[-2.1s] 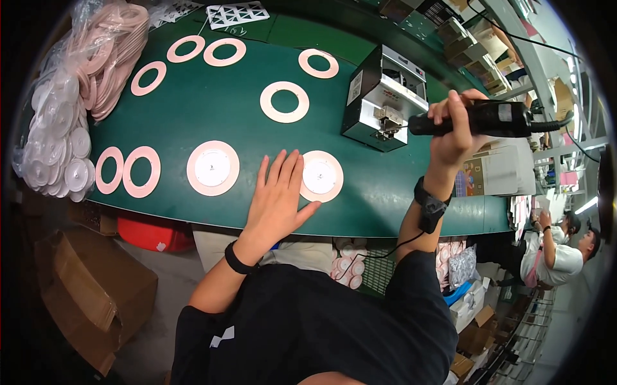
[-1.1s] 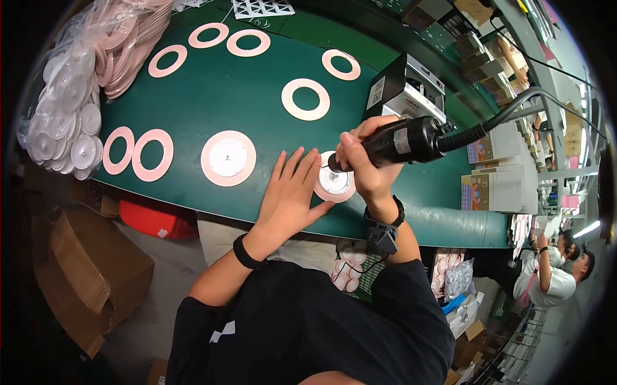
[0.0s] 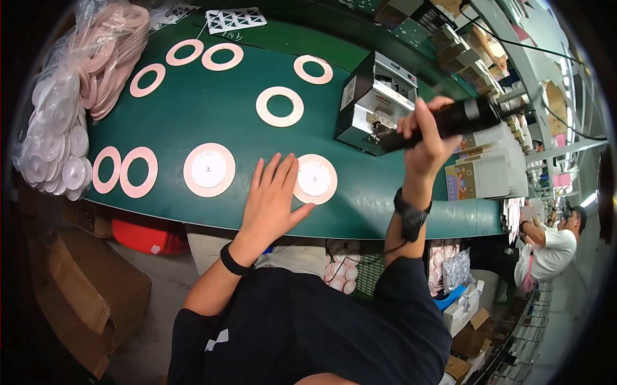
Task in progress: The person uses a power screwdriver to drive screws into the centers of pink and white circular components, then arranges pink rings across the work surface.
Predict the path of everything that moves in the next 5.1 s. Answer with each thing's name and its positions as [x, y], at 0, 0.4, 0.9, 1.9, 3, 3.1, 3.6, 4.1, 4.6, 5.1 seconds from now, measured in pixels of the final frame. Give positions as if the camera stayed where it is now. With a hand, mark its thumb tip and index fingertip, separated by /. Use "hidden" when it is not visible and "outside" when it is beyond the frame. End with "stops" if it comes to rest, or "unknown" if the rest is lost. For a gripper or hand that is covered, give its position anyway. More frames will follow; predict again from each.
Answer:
black power screwdriver: [448, 120] [397, 183] [377, 174] [452, 103] [384, 152] [383, 152] [376, 149] [470, 126] [418, 151] [376, 151]
pink disc with white center: [209, 169] [209, 169] [209, 169] [276, 178] [288, 178] [290, 178] [291, 178] [292, 177] [302, 186] hidden
right hand: [417, 103]/[430, 104] [346, 173]/[364, 161] [326, 170]/[347, 162] [421, 81]/[434, 81] [339, 147]/[356, 132] [339, 147]/[357, 132] [331, 151]/[347, 137] [448, 103]/[456, 97] [394, 135]/[404, 120] [333, 146]/[348, 135]

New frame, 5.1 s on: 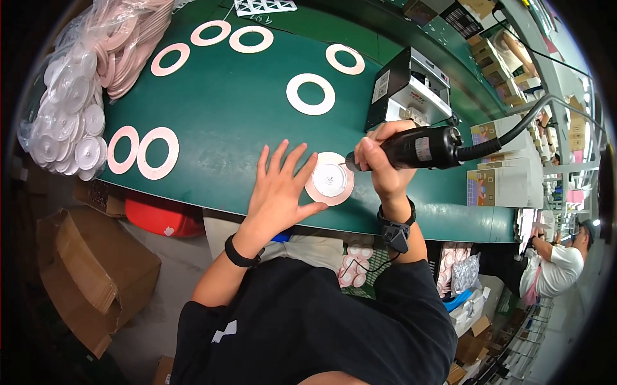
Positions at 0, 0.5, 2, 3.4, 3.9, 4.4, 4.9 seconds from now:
black power screwdriver: [410, 149] [491, 122] [396, 143] [404, 154] [388, 140] [484, 123] [442, 171]
right hand: [368, 140]/[383, 130] [473, 97]/[482, 93] [341, 136]/[365, 117] [353, 146]/[373, 125] [337, 137]/[356, 125] [461, 94]/[471, 95] [407, 156]/[426, 141]

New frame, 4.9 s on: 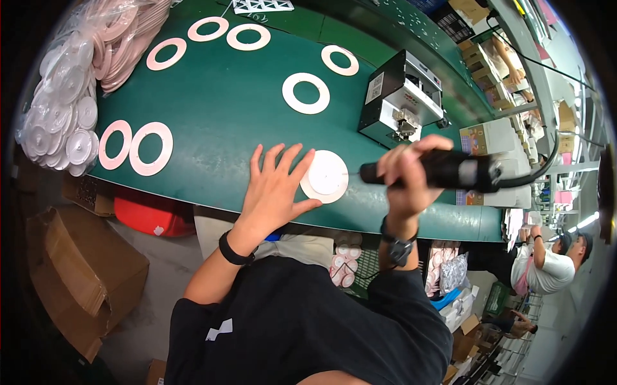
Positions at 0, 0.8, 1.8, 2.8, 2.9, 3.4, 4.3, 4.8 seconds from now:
black power screwdriver: [439, 170] [391, 165] [435, 159] stops
pink ring: [115, 144] [115, 144] [110, 148] [240, 111] [240, 111] [259, 95] [263, 92] [263, 92]
pink ring: [151, 148] [151, 148] [148, 149] [285, 146] stops
pink ring: [249, 37] [249, 37] [249, 37] [273, 54] [296, 53] stops
pink ring: [306, 92] [306, 92] [306, 92] [315, 104] [310, 102] [319, 103] stops
left hand: [318, 201]/[309, 155] [315, 198]/[318, 160] [156, 164]/[135, 141] [253, 83]/[250, 52] [209, 21]/[213, 8] outside outside unknown
right hand: [404, 155]/[423, 142] [339, 162]/[361, 149] [431, 152]/[457, 141] [290, 105]/[295, 72] [265, 108]/[268, 68] [258, 111]/[263, 74] [324, 169]/[342, 140] [289, 182]/[289, 150]

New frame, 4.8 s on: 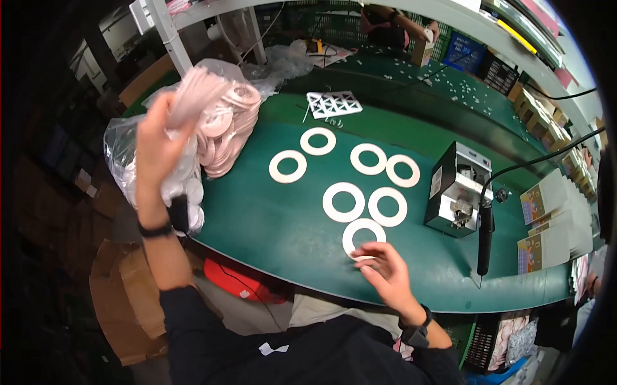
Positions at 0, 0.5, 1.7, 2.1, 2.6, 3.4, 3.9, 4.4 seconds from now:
stack of pink rings: [196, 98] [327, 251] hidden hidden hidden hidden hidden hidden
pink ring: hidden hidden [309, 247] [310, 219] [314, 209] stops
pink ring: hidden hidden [290, 239] [280, 215] [279, 218] [290, 238] [260, 234] [273, 215]
pink ring: hidden hidden [341, 263] [344, 266] [321, 253] [328, 259] [332, 241] [336, 209]
left hand: [196, 124]/[188, 103] [312, 278]/[310, 254] [340, 287]/[342, 251] [310, 237]/[304, 208] [300, 240]/[292, 211] [290, 262]/[288, 246] [265, 256]/[256, 245] [300, 202]/[301, 177]
right hand: [362, 269]/[363, 245] [340, 244]/[332, 235] [397, 274]/[411, 246] [351, 292]/[350, 261] [331, 276]/[323, 248] [340, 280]/[342, 263] [344, 264]/[348, 247] [342, 234]/[343, 216]

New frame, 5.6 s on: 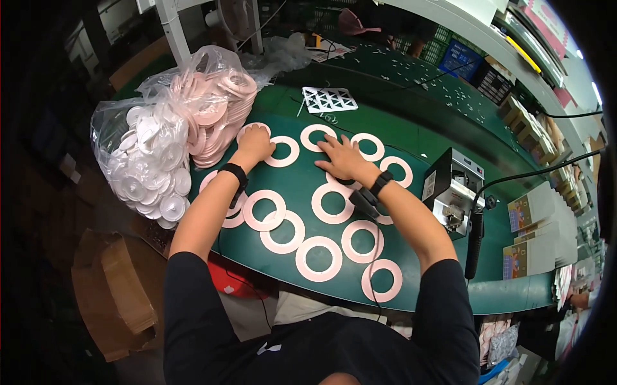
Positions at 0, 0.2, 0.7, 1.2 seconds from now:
pink ring: [254, 135] [256, 130] [263, 130] [266, 129]
pink ring: [318, 138] [331, 142] stops
pink ring: [281, 151] [286, 141] [297, 136] [301, 135]
left hand: [271, 146]/[262, 132] [275, 138]/[265, 126] [283, 134]/[269, 123] [287, 133]/[274, 121]
right hand: [318, 164]/[320, 143] [332, 159]/[337, 139] [365, 159]/[380, 145] [370, 154]/[385, 144]

